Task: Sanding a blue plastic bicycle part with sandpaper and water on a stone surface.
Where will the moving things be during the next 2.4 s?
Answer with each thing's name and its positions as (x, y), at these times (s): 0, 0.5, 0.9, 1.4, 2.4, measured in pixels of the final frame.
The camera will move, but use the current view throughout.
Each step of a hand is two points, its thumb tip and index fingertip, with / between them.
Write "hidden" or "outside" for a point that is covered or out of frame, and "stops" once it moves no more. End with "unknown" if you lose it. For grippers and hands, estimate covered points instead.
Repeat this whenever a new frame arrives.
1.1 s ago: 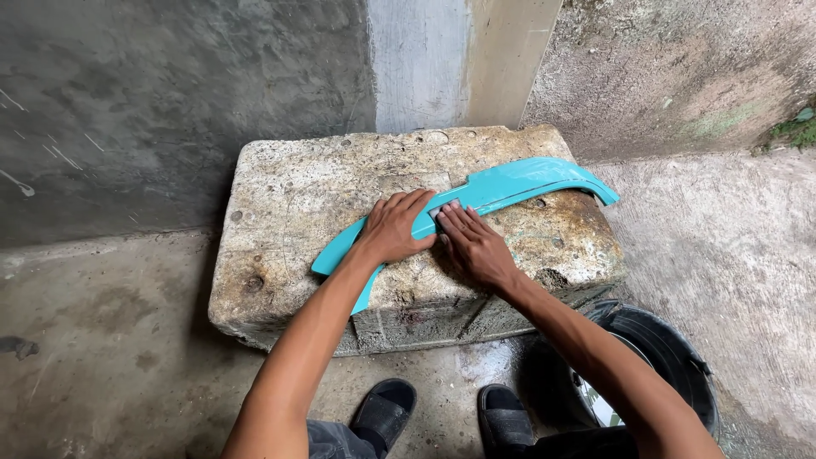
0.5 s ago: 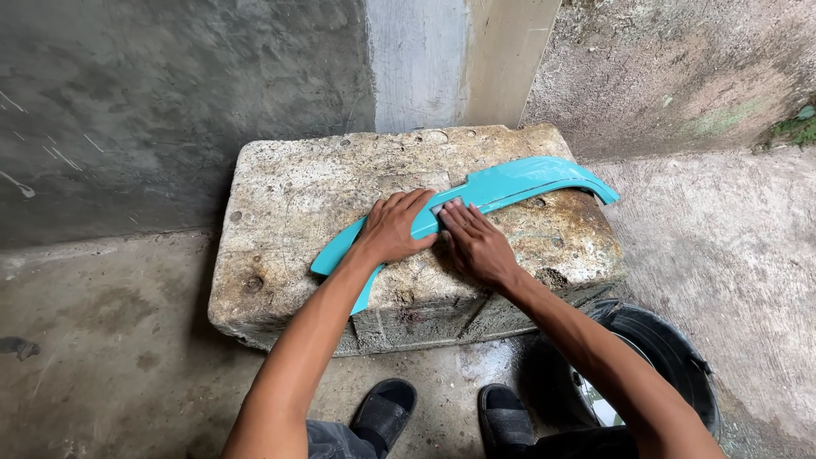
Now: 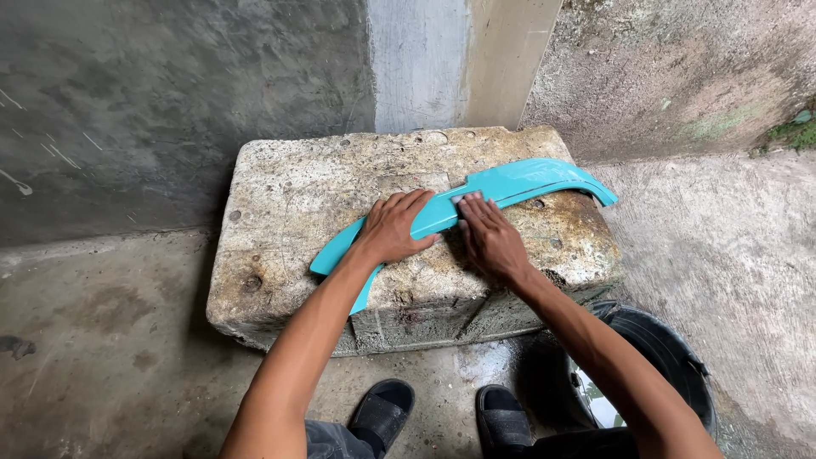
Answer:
small piece of sandpaper: (464, 203) (473, 200) (446, 211) (442, 214) (454, 200)
right hand: (460, 223)/(458, 203) (466, 222)/(464, 200) (444, 236)/(441, 213) (440, 239)/(435, 216) (452, 224)/(449, 198)

